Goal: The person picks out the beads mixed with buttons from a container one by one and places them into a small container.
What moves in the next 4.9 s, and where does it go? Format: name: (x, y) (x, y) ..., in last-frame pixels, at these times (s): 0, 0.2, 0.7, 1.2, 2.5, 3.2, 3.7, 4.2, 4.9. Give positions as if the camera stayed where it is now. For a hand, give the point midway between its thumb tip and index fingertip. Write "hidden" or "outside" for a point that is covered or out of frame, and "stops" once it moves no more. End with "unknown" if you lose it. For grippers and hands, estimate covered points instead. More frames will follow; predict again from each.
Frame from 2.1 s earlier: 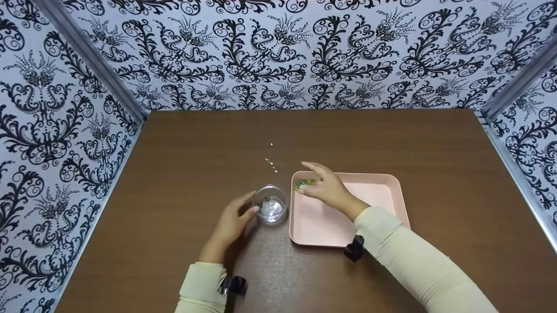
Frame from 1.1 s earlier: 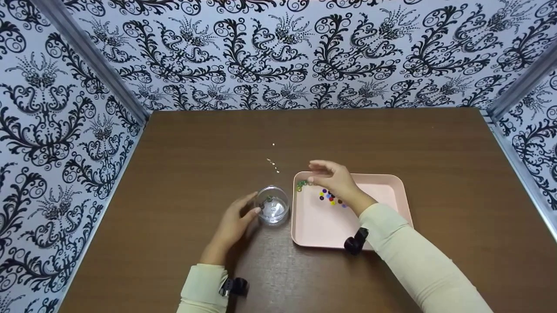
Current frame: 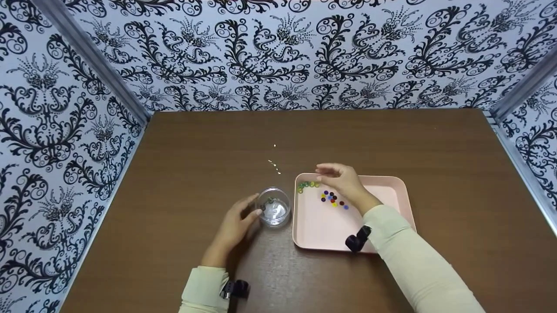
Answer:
right hand: (319, 176) (318, 177) (318, 181) (318, 183) (318, 186) (318, 188) stops

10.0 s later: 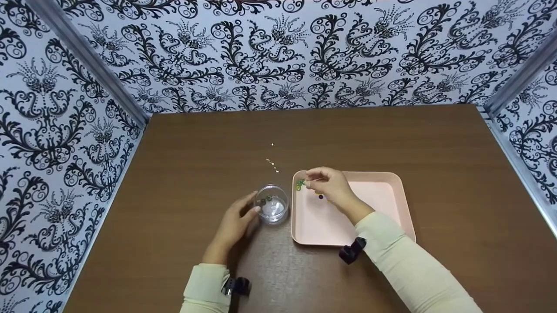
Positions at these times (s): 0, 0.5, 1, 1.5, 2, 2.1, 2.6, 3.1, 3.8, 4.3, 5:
translucent yellow-green bead: (305, 183) (301, 185) (296, 187) (291, 189) (286, 190) (285, 190) (280, 191) (275, 193) (272, 197) (270, 199) (268, 203)
right hand: (308, 182) (303, 185) (298, 187) (293, 188) (288, 190) (287, 190) (281, 192) (276, 194) (273, 198) (269, 198) (272, 192)

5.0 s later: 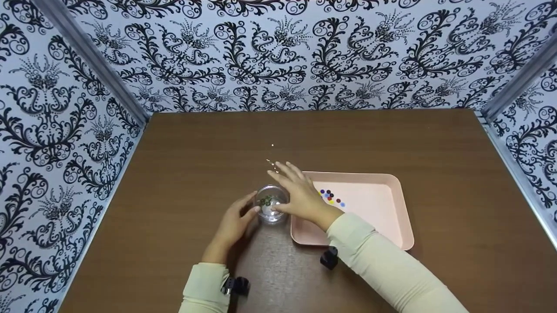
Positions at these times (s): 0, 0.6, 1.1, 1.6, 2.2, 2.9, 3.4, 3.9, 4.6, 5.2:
right hand: (272, 192) (284, 189) (292, 186) (297, 183) (300, 181) (301, 180) (301, 183) (302, 185) (305, 184) (307, 184)

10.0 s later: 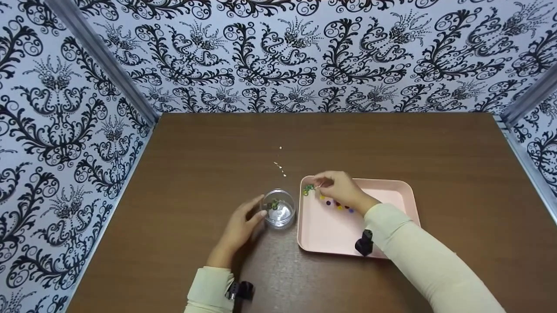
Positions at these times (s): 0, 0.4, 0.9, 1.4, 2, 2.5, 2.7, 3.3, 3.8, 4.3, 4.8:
translucent yellow-green bead: (316, 185) (316, 184) (317, 184) (318, 184) (317, 186) (314, 187) (313, 187) (309, 189) (304, 190) (300, 192) (294, 194)
right hand: (318, 188) (318, 185) (318, 183) (317, 183) (317, 184) (316, 185) (315, 185) (311, 188) (306, 189) (301, 191) (295, 193)

